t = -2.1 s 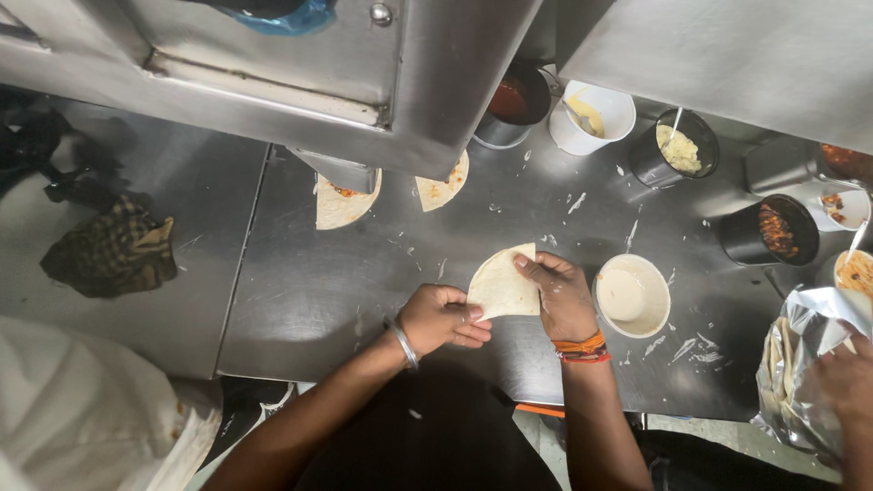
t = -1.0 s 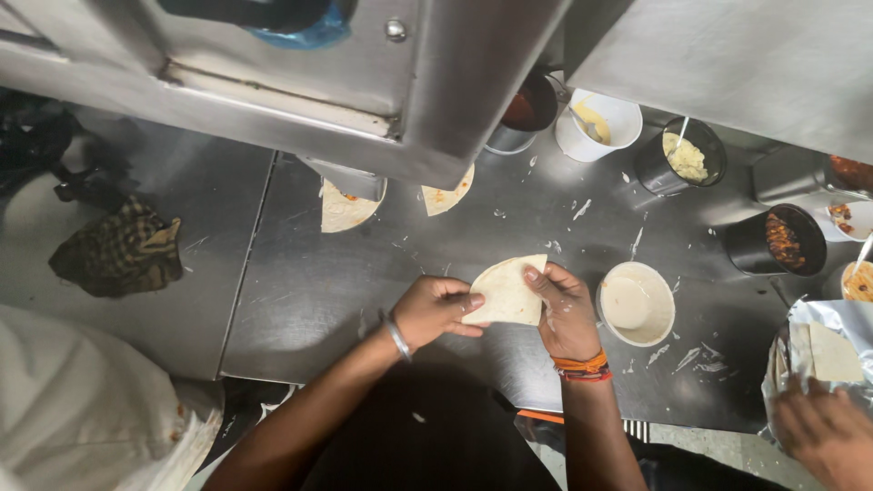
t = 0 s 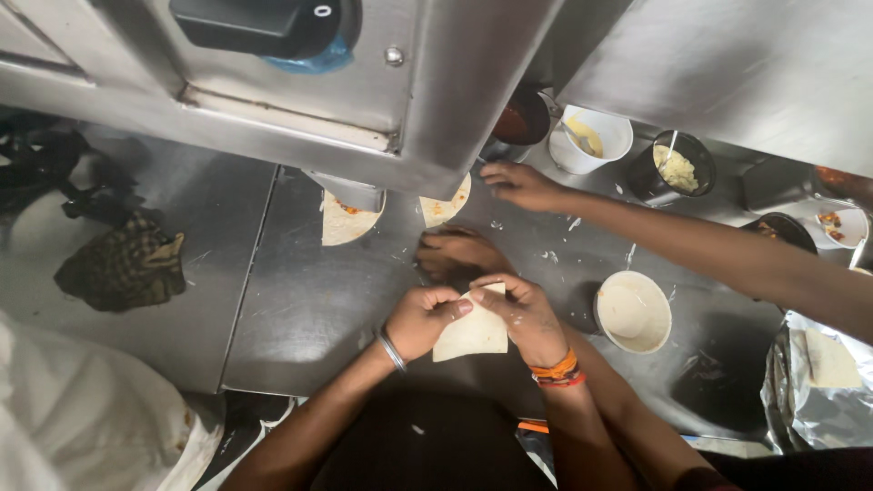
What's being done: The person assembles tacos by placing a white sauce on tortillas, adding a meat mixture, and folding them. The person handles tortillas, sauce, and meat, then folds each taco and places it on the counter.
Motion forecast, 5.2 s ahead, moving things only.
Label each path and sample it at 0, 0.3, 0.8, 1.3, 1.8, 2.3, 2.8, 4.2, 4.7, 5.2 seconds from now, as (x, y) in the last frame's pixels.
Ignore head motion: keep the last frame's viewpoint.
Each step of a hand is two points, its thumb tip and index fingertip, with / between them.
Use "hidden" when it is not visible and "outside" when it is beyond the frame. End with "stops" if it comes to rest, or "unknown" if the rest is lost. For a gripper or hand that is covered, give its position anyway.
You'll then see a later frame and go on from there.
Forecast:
folded tortilla taco: (473, 329) (462, 330) (449, 320) (450, 321) (444, 325) (431, 299) (440, 291) (481, 306) (468, 328) (470, 333)
left hand: (471, 306)/(472, 314) (455, 314)/(461, 317) (433, 309)/(441, 308) (432, 307)/(438, 309) (428, 314)/(445, 315) (413, 303)/(429, 295) (421, 300)/(437, 291) (452, 302)/(469, 302) (427, 301)/(445, 303) (436, 318)/(450, 314)
right hand: (483, 296)/(476, 291) (478, 292)/(473, 296) (476, 318)/(470, 321) (483, 319)/(480, 323) (485, 303)/(477, 306) (463, 327)/(458, 332) (474, 317)/(469, 322) (493, 322)/(490, 301) (485, 335)/(477, 315) (491, 329)/(481, 319)

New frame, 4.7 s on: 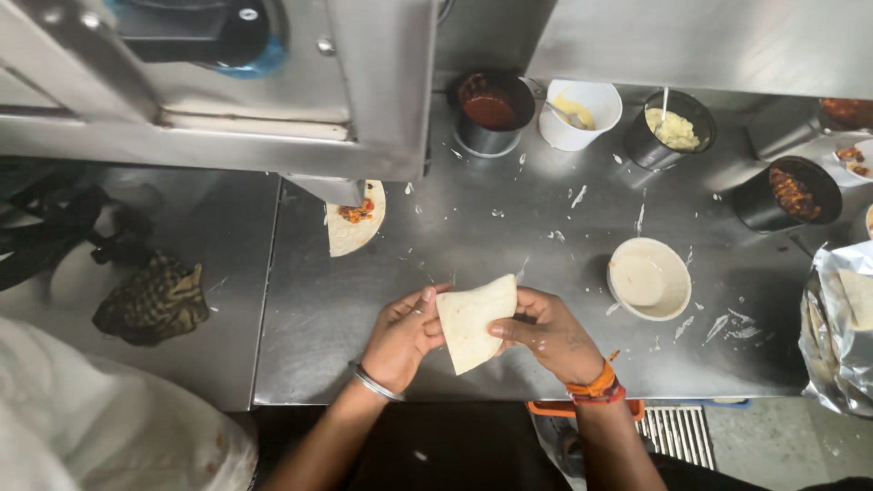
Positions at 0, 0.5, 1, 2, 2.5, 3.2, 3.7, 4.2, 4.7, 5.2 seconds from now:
folded tortilla taco: (475, 321) (478, 325) (493, 320) (501, 300) (508, 303) (580, 317) (849, 304) (826, 307) hidden hidden
left hand: (431, 300)/(449, 300) (442, 316)/(456, 311) (453, 313)/(467, 310) (483, 300)/(490, 292) (488, 314)/(491, 308) (557, 324)/(557, 315) (543, 328)/(542, 326) (510, 316)/(512, 315) (389, 273)/(387, 268) (337, 343)/(331, 337)
right hand: (491, 325)/(481, 306) (496, 318)/(486, 310) (499, 269)/(490, 275) (520, 294)/(517, 296) (534, 319)/(529, 325) (606, 337)/(596, 328) outside/(871, 307) (862, 298)/(872, 313) (765, 277)/(759, 278) (377, 207)/(378, 209)

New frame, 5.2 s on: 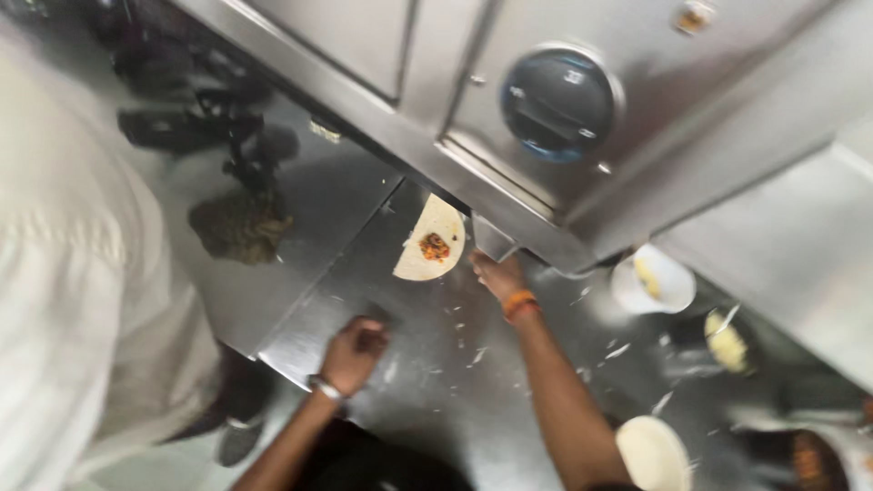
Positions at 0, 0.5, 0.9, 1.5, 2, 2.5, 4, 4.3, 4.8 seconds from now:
tortilla taco with meat filling: (432, 243) (432, 243) (459, 247) (455, 244) (455, 246) (455, 249) (498, 379) (517, 419) (523, 440)
left hand: (384, 335)/(381, 327) (360, 352)/(360, 344) (386, 321)/(390, 315) (417, 254)/(418, 250) (428, 254)/(424, 253) (425, 256)/(424, 256) (496, 349)/(506, 360) (525, 388)/(532, 402) (533, 407)/(539, 419)
right hand: (476, 255)/(474, 257) (485, 222)/(484, 229) (487, 239)/(484, 230) (477, 254)/(467, 247) (473, 261)/(463, 253) (476, 268)/(462, 257) (520, 379)/(521, 371) (562, 419)/(549, 415) (561, 431)/(552, 429)

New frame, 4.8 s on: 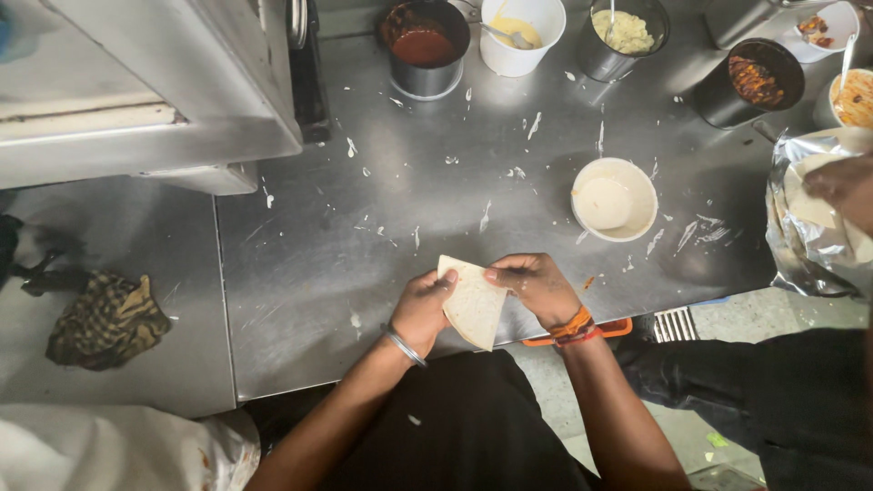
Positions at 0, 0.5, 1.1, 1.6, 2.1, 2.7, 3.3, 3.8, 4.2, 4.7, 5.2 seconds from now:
tortilla taco with meat filling: (472, 300) (472, 309) (469, 328) (468, 305) (466, 287) (472, 290) (488, 286) (488, 284) (491, 290) (489, 292) (491, 306)
left hand: (452, 274)/(468, 276) (454, 278)/(469, 283) (450, 291)/(468, 291) (443, 278)/(467, 282) (439, 274)/(461, 274) (448, 278)/(469, 275) (469, 284)/(478, 273) (473, 277)/(478, 264) (478, 279)/(473, 273) (479, 287)/(482, 270) (483, 299)/(484, 278)
right hand: (486, 273)/(482, 274) (468, 271)/(466, 277) (436, 275)/(439, 280) (483, 267)/(483, 275) (506, 271)/(492, 276) (512, 275)/(504, 279) (510, 277)/(499, 274) (509, 269)/(501, 270) (510, 281)/(506, 283) stops

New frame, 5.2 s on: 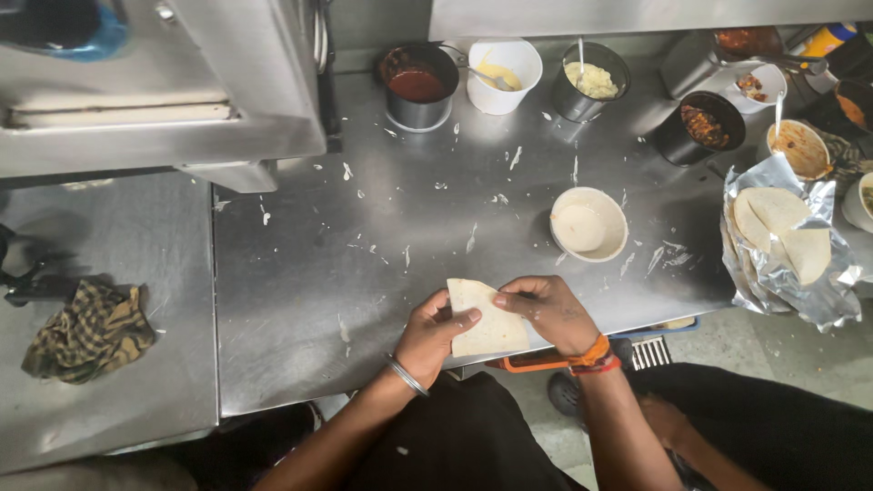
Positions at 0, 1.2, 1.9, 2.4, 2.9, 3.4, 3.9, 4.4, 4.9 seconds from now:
tortilla taco with meat filling: (482, 321) (483, 315) (535, 289) (538, 269) (526, 257) (505, 258) (505, 278) (508, 309) (547, 324)
left hand: (474, 314)/(474, 294) (485, 315)/(488, 302) (483, 292)/(487, 283) (474, 270)/(479, 262) (467, 263)/(466, 247) (457, 263)/(458, 249) (463, 278)/(464, 261) (471, 309)/(472, 293) (495, 326)/(498, 313)
right hand: (496, 299)/(492, 300) (489, 283)/(486, 286) (519, 293)/(515, 296) (534, 277)/(523, 281) (494, 289)/(490, 286) (478, 300)/(474, 294) (514, 284)/(510, 285) (506, 292)/(497, 280) (491, 294)/(491, 296)

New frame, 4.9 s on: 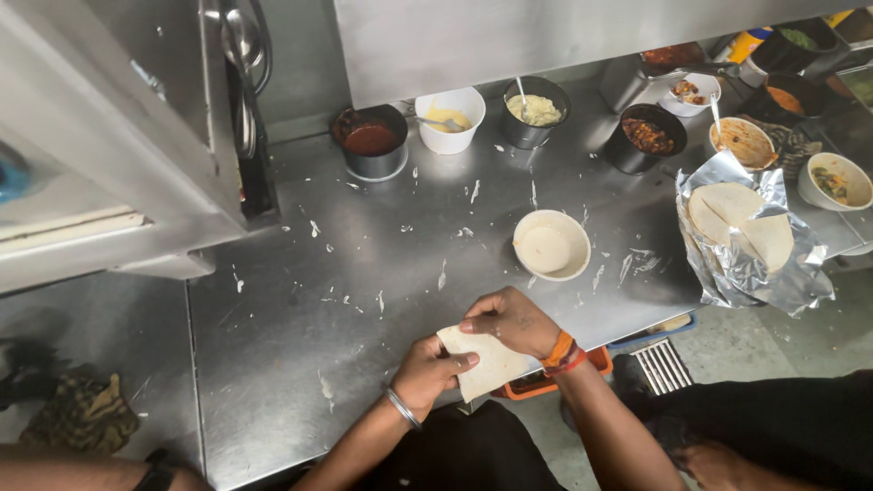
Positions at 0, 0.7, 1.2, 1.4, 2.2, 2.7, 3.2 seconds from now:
tortilla taco with meat filling: (484, 360) (585, 338) (786, 272) (782, 243) (837, 198) (837, 198) hidden
left hand: (473, 357)/(476, 343) (519, 350)/(517, 336) (491, 342)/(492, 341) (460, 346)/(459, 349) (473, 338)/(475, 344) (482, 361)/(485, 367) (503, 397)/(497, 399)
right hand: (461, 327)/(463, 328) (539, 341)/(533, 340) (765, 272)/(764, 274) (769, 248)/(773, 246) (716, 259)/(682, 251) (709, 385)/(657, 382) (590, 418)/(590, 416)

